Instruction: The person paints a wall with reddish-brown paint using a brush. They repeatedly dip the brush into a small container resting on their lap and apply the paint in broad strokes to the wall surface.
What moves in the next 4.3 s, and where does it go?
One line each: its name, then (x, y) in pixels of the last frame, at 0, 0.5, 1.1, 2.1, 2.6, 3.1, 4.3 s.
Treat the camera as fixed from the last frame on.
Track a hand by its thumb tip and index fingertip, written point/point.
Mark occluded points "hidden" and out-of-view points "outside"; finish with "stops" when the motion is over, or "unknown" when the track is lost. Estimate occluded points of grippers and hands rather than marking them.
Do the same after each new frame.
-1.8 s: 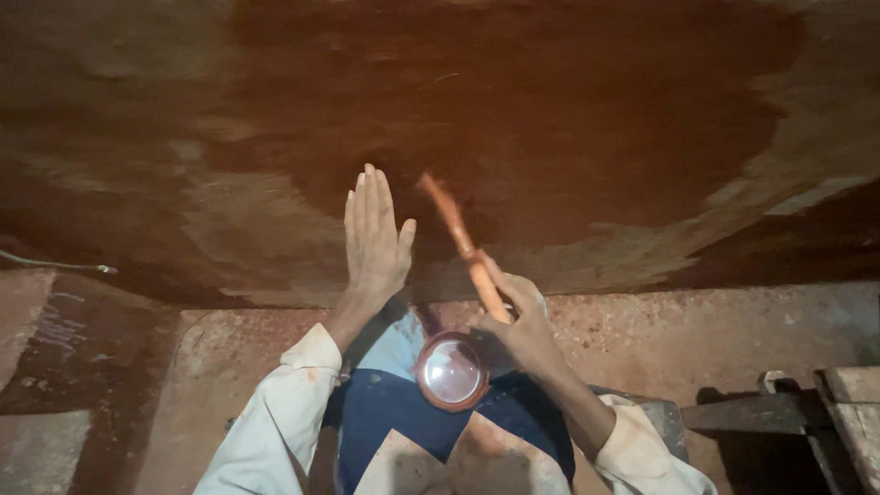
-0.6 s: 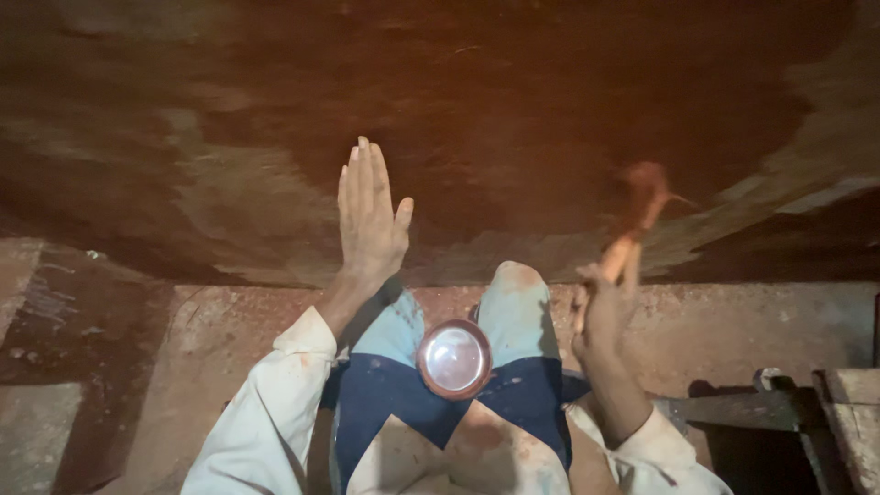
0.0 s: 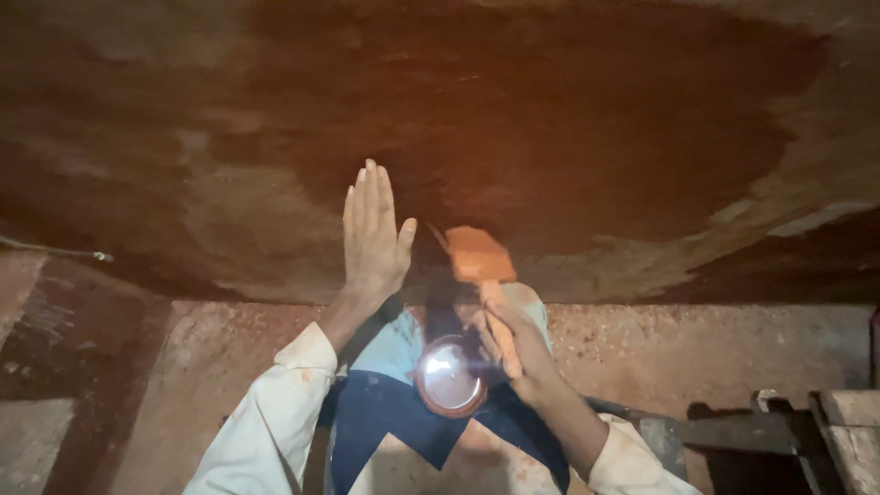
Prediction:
wide orange paintbrush: (483, 267) (516, 215) (515, 217) (510, 250) (614, 249) (481, 247) (597, 241)
right hand: (492, 301)/(480, 302) (515, 277)/(506, 274) (503, 294)/(503, 266) (500, 313)/(512, 268) (574, 290)/(612, 253) (488, 321)/(490, 260) (561, 283)/(581, 246)

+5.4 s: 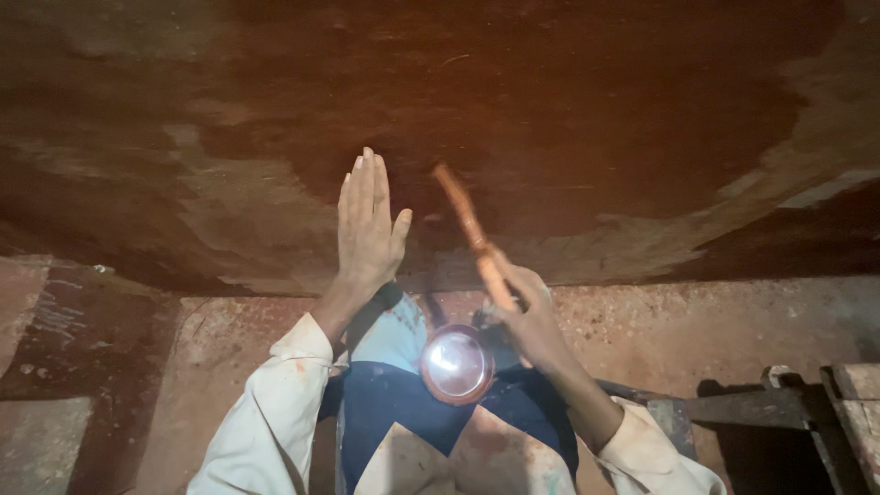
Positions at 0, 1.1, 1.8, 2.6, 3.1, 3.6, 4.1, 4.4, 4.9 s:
wide orange paintbrush: (476, 238) (621, 224) (518, 221) (461, 264) (582, 180) (578, 240) (601, 217) (504, 193) (476, 251)
right hand: (488, 303)/(492, 257) (583, 275)/(620, 229) (512, 298)/(518, 243) (484, 319)/(477, 271) (557, 254)/(600, 199) (583, 273)/(556, 256) (595, 259)/(571, 260) (510, 264)/(530, 213) (508, 298)/(506, 253)

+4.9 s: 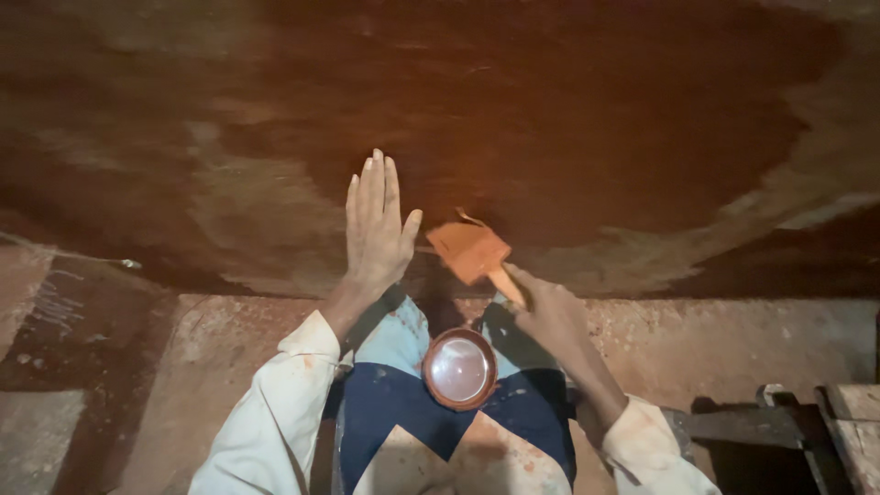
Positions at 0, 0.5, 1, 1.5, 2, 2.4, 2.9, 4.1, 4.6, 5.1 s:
wide orange paintbrush: (480, 258) (573, 208) (592, 258) (487, 238) (582, 235) (501, 233) (548, 234) (461, 242) (633, 239) (520, 236)
right hand: (510, 305)/(510, 260) (579, 268)/(549, 248) (565, 284)/(565, 275) (488, 295)/(503, 251) (555, 274)/(565, 253) (508, 295)/(509, 264) (534, 287)/(548, 254) (487, 319)/(484, 271) (616, 254)/(619, 237) (518, 301)/(532, 247)

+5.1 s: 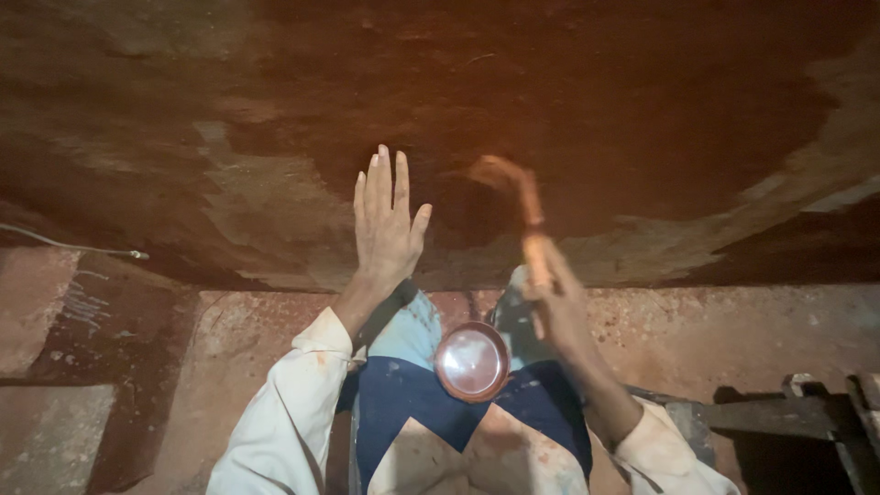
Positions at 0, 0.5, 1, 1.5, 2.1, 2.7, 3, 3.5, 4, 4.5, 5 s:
wide orange paintbrush: (532, 227) (554, 226) (538, 327) (525, 398) (485, 352) (489, 335) (480, 340) (485, 336) (489, 327) (486, 337) (503, 347)
left hand: (428, 203)/(397, 153) (426, 202)/(395, 153) (426, 208)/(426, 172) (435, 223)/(431, 185) (448, 233)/(447, 227) (449, 240)/(446, 234) (452, 242)/(448, 237) (452, 245)/(446, 240) (451, 246)/(443, 244) stops
right hand: (530, 293)/(545, 239) (540, 282)/(557, 233) (607, 415)/(585, 351) (598, 455)/(582, 411) (504, 357)/(501, 356) (505, 294)/(506, 319) (495, 323)/(500, 349) (513, 296)/(509, 319) (508, 302)/(497, 329) (485, 320)/(492, 345) (535, 322)/(553, 349)

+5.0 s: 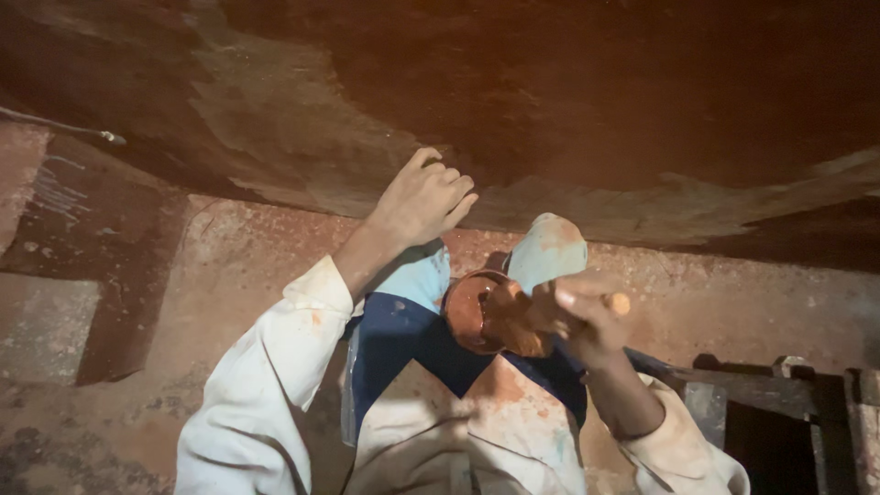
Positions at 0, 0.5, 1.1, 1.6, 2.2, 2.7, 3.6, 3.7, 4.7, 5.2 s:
wide orange paintbrush: (525, 318) (526, 339) (542, 348) (535, 301) (539, 305) (541, 307) (606, 160) (631, 116) (625, 163) (681, 157)
left hand: (472, 197)/(461, 195) (473, 197)/(462, 192) (472, 196)/(459, 192) (470, 199)/(457, 195) (468, 197)/(456, 191) (469, 199)/(456, 193) (451, 152)/(428, 85) (454, 155)/(430, 87) (453, 146)/(404, 74) (451, 144)/(403, 74)
right hand: (568, 296)/(580, 327) (547, 342)/(569, 353) (573, 335)/(546, 331) (641, 231)/(639, 266) (616, 276)/(616, 265) (571, 279)/(592, 293) (624, 206)/(602, 212) (641, 186)/(603, 174) (600, 216)/(594, 224) (658, 213)/(645, 209)

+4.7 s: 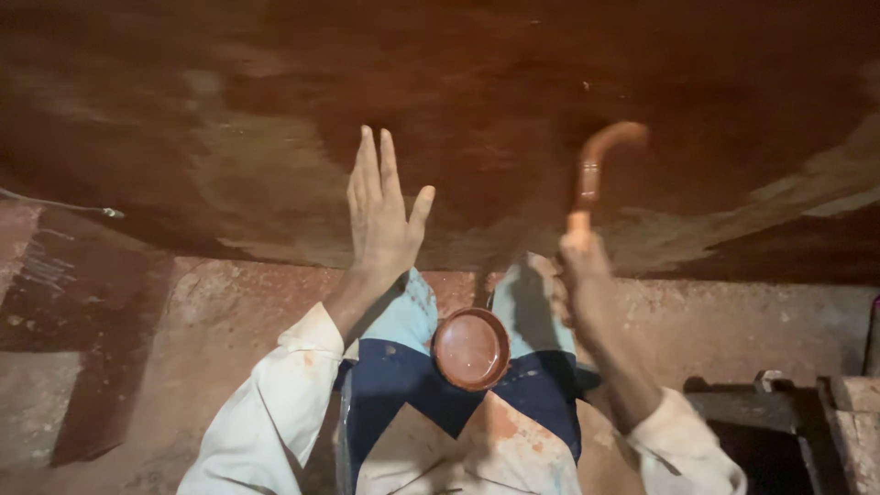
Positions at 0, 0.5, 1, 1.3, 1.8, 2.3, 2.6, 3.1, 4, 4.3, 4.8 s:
wide orange paintbrush: (586, 193) (635, 184) (705, 187) (618, 174) (559, 225) (569, 210) (565, 218) (542, 237) (542, 207) (588, 166) (499, 232)
left hand: (430, 189)/(381, 131) (428, 188)/(380, 131) (428, 188)/(384, 132) (428, 188)/(387, 133) (426, 187)/(391, 136) (429, 190)/(396, 143) (428, 191)/(396, 143) (430, 191)/(390, 138) (442, 198)/(402, 138) (449, 207)/(418, 143) (443, 196)/(411, 135)
right hand: (569, 242)/(566, 249) (621, 235)/(611, 232) (671, 250)/(662, 237) (582, 241)/(616, 216) (538, 276)/(542, 267) (543, 269)/(540, 264) (541, 277)/(541, 267) (531, 282)/(527, 285) (541, 255)/(528, 258) (575, 246)/(560, 242) (508, 262)/(496, 280)

